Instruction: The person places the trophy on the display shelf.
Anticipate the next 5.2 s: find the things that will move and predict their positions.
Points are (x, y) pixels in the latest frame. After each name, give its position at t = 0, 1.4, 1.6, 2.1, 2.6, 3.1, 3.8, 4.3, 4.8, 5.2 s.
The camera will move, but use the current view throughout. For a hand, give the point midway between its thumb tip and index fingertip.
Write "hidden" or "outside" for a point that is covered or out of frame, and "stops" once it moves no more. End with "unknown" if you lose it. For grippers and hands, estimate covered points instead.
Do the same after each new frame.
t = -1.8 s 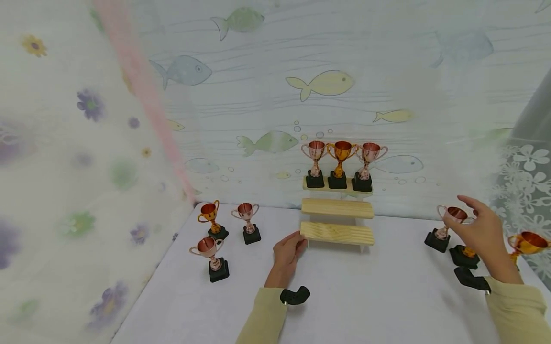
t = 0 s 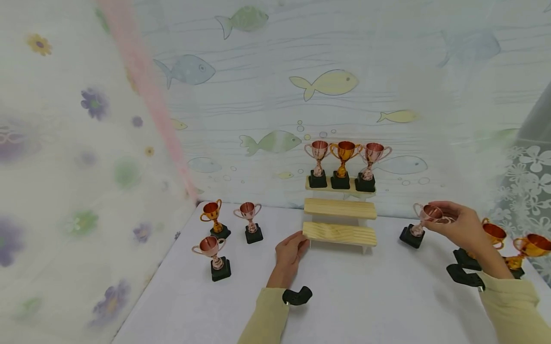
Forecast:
rose-gold trophy with black base: (420, 226) (387, 220) (377, 218) (351, 206) (337, 196) (329, 194) (322, 190) (317, 189) stops
right hand: (422, 214) (391, 206) (381, 204) (355, 193) (338, 186) (329, 181) (322, 177) (318, 176) (316, 177) (327, 186)

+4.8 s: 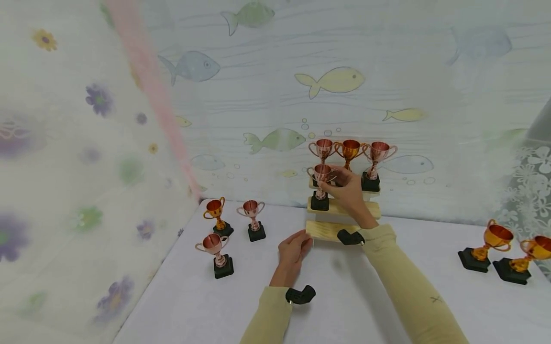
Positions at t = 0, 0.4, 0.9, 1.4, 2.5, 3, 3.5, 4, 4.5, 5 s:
gold trophy with black base: (486, 247) (486, 247) (486, 247) (486, 247) (486, 247) (483, 247) (479, 246) (475, 245) (460, 242) (436, 236)
right hand: (320, 176) (331, 185) (358, 204) (427, 217) (494, 222) (493, 224) (482, 227) (479, 228) (467, 229) (443, 224)

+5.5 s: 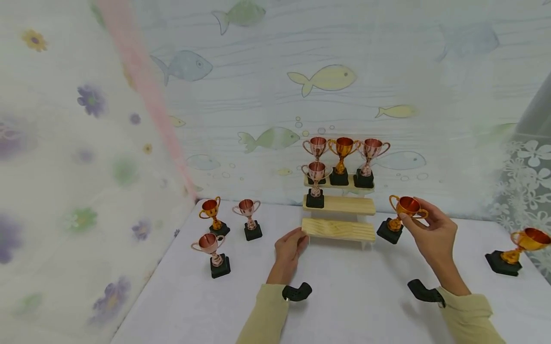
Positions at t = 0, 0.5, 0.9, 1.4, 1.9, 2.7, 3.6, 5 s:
gold trophy with black base: (399, 220) (377, 210) (364, 200) (354, 195) (344, 190) stops
right hand: (405, 207) (382, 194) (367, 187) (355, 179) (344, 174) (342, 172) (365, 193) unknown

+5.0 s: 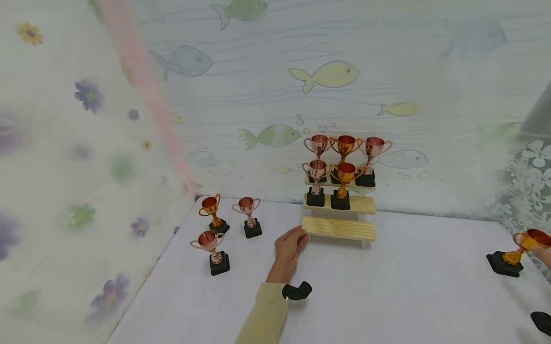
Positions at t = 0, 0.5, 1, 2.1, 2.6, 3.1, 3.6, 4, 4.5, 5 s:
gold trophy with black base: hidden (519, 255) (521, 258) (451, 245) (424, 232) (398, 211) (385, 192) (375, 189) (370, 188) (369, 188)

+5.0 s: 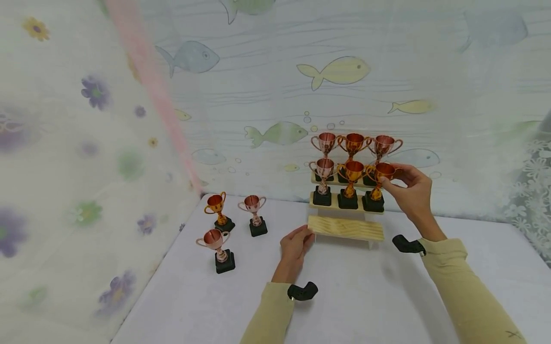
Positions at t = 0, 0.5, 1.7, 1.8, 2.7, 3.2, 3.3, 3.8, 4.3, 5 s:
rose-gold trophy with black base: (220, 250) (220, 250) (220, 250) (220, 250) (220, 252) (221, 253) (222, 253) (237, 252) (298, 245) (353, 231)
left hand: (307, 227) (308, 227) (271, 232) (253, 237) (205, 239) (216, 242) (216, 242) (230, 239) (295, 235) (356, 220)
right hand: (382, 172) (382, 172) (381, 230) stops

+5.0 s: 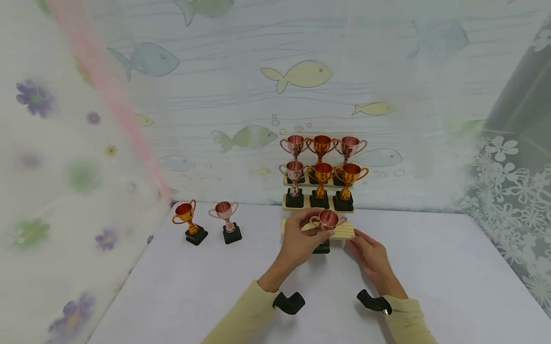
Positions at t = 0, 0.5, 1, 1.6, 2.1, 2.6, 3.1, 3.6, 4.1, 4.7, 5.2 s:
rose-gold trophy with black base: (325, 231) (332, 223) (342, 217) (346, 214) stops
left hand: (326, 220) (332, 210) (343, 203) (347, 200) (335, 207) (298, 223) (242, 247) (219, 232) (219, 214) (222, 209) (228, 209)

